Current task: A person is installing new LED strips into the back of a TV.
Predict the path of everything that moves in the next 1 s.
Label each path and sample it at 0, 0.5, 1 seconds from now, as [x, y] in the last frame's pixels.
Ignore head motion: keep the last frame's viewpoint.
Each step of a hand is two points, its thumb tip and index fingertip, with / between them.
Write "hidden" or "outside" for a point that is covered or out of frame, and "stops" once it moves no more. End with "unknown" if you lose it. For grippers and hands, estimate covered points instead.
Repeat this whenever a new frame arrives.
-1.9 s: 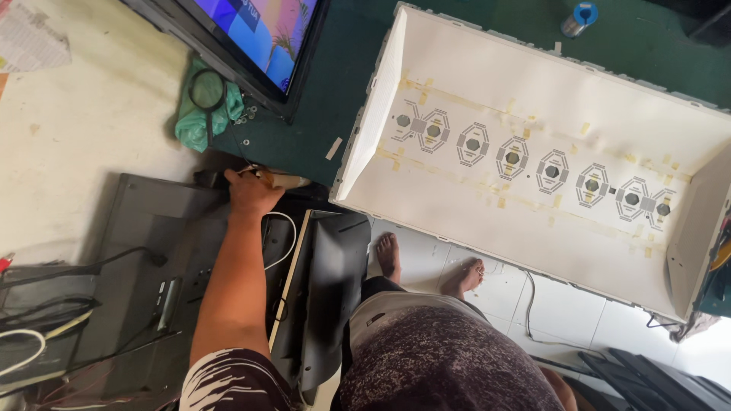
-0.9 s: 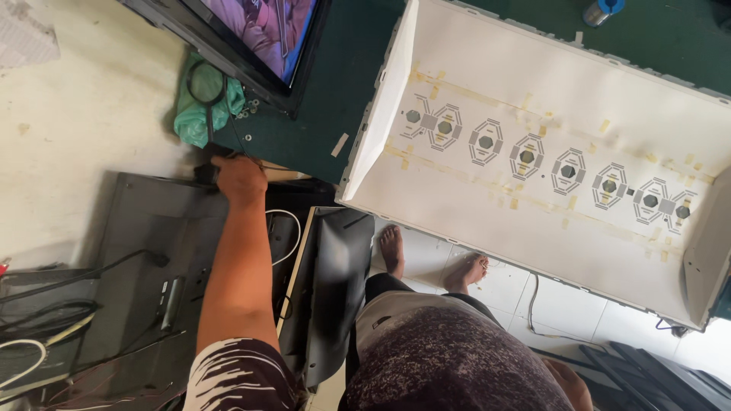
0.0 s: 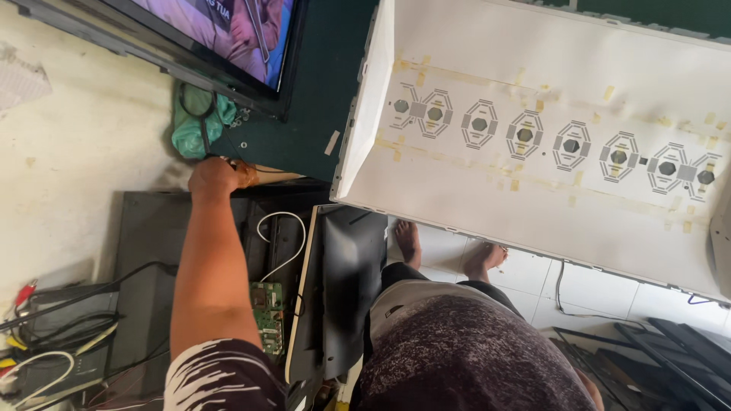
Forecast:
right hand: [565, 373]/[564, 360] [564, 357]/[563, 360] [563, 361]/[560, 364]

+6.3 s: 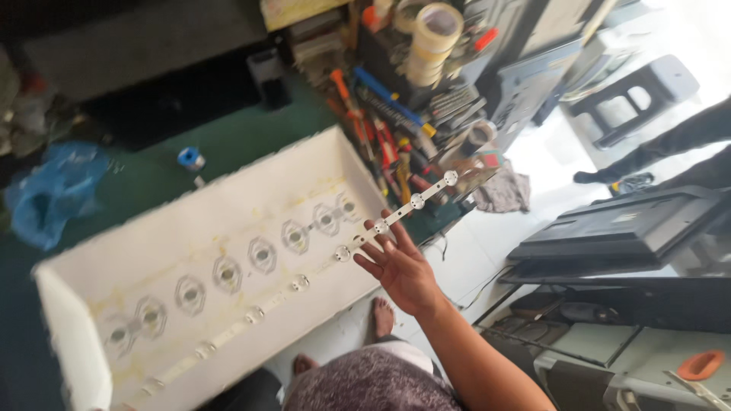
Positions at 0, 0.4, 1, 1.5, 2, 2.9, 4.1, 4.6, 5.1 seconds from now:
white LED strip: [299, 283] [360, 204] [244, 159] [237, 278] [226, 281] [210, 288] stops
right hand: [387, 256]/[383, 224] [367, 235]/[379, 190] [359, 227]/[354, 206] [266, 280]/[259, 265] [249, 281]/[243, 272] [365, 222]/[356, 208] [358, 218]/[356, 214] stops

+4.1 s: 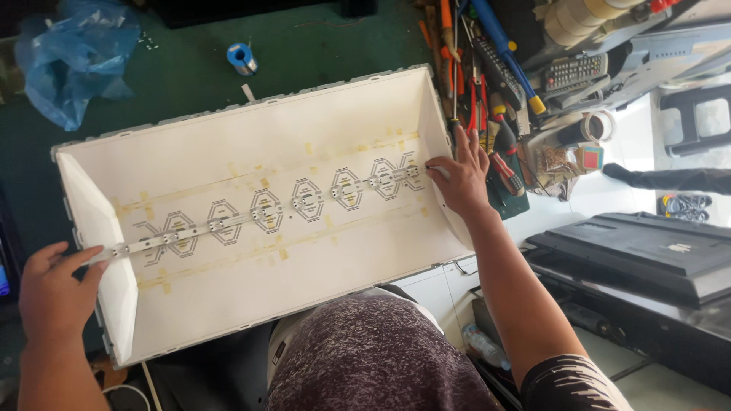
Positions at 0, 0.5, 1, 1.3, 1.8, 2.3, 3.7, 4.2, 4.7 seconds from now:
white LED strip: [260, 212] [257, 215] [256, 217] [255, 214] [278, 211] [264, 215] [252, 219] [260, 217] [264, 220]
left hand: [101, 266]/[97, 247] [103, 269]/[100, 252] [110, 266]/[103, 252] [105, 266]/[96, 249] [106, 268]/[98, 254] [108, 272]/[79, 247] [266, 255]/[233, 231] [336, 236]/[303, 210] [396, 224]/[368, 192]
right hand: [432, 177]/[430, 172] [431, 179]/[429, 172] [430, 178]/[430, 170] [431, 179]/[432, 167] [423, 176]/[423, 165] [431, 176]/[431, 167] [478, 242]/[487, 225] [505, 246]/[518, 229] [520, 253]/[534, 239]

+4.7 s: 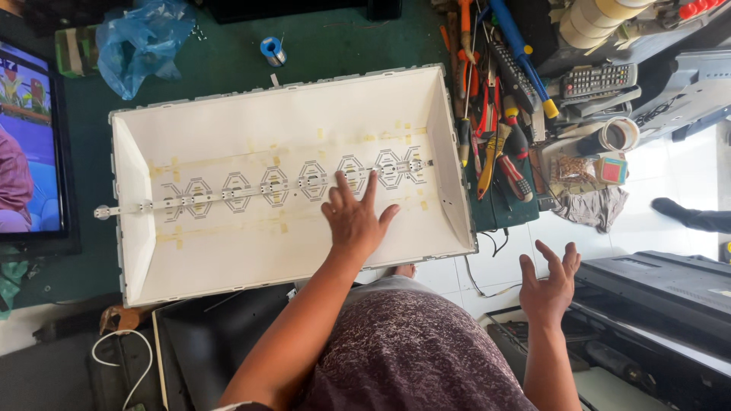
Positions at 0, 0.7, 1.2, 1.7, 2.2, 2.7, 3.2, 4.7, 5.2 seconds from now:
left hand: [396, 211]/[373, 179] [324, 254]/[300, 227] [206, 250]/[198, 241] [114, 226]/[115, 222] [120, 222]/[111, 215] [124, 224]/[115, 214] [115, 219]/[97, 212] [111, 223]/[133, 215] unknown
right hand: [527, 260]/[544, 246] [462, 237]/[466, 226] [398, 231]/[411, 203] [433, 187]/[443, 161] [435, 181]/[439, 170] [447, 178]/[444, 163] [458, 177]/[465, 162] [432, 195]/[433, 180] [460, 194]/[470, 181]

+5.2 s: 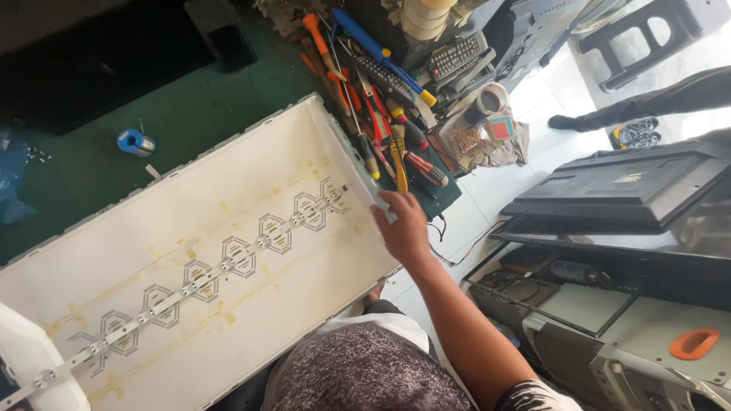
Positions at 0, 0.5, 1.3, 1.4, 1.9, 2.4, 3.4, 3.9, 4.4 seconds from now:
white LED strip: [194, 285] [194, 285] [194, 285] [194, 285] [194, 285] [189, 281] [203, 261] stops
red utility knife: [375, 108] [375, 108] [364, 98] [365, 97] [417, 128] [373, 219] [364, 215] stops
right hand: [381, 212]/[384, 197] [421, 178]/[426, 175] [368, 110]/[380, 88] [366, 112]/[382, 93] [412, 121]/[416, 110] [369, 235]/[377, 213] [366, 227]/[362, 203] [363, 225]/[358, 200] [362, 223]/[355, 199]

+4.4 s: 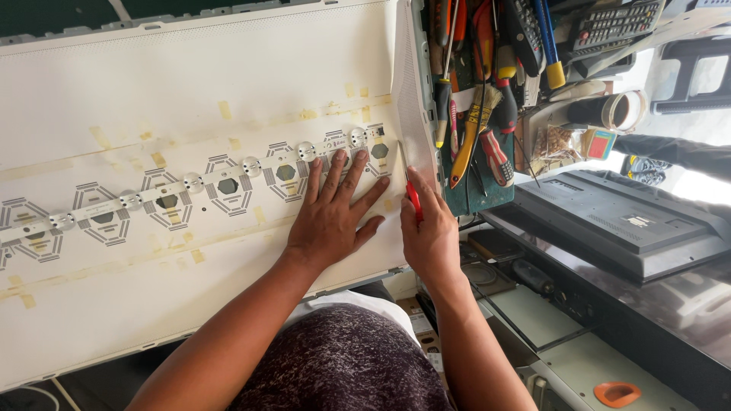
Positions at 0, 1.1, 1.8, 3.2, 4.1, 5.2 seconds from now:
white LED strip: [192, 183] [192, 183] [192, 183] [192, 183] [192, 183] [109, 216]
red utility knife: [411, 192] [411, 197] [412, 203] [413, 192] [422, 214] [462, 113]
left hand: [384, 223]/[392, 183] [385, 223]/[391, 182] [386, 223]/[392, 182] [384, 226]/[390, 184] [384, 228]/[387, 188] [285, 175]/[290, 155]
right hand: [408, 206]/[413, 172] [407, 214]/[411, 180] [408, 221]/[412, 187] [412, 206]/[414, 172] [418, 224]/[427, 191] [423, 174]/[441, 153]

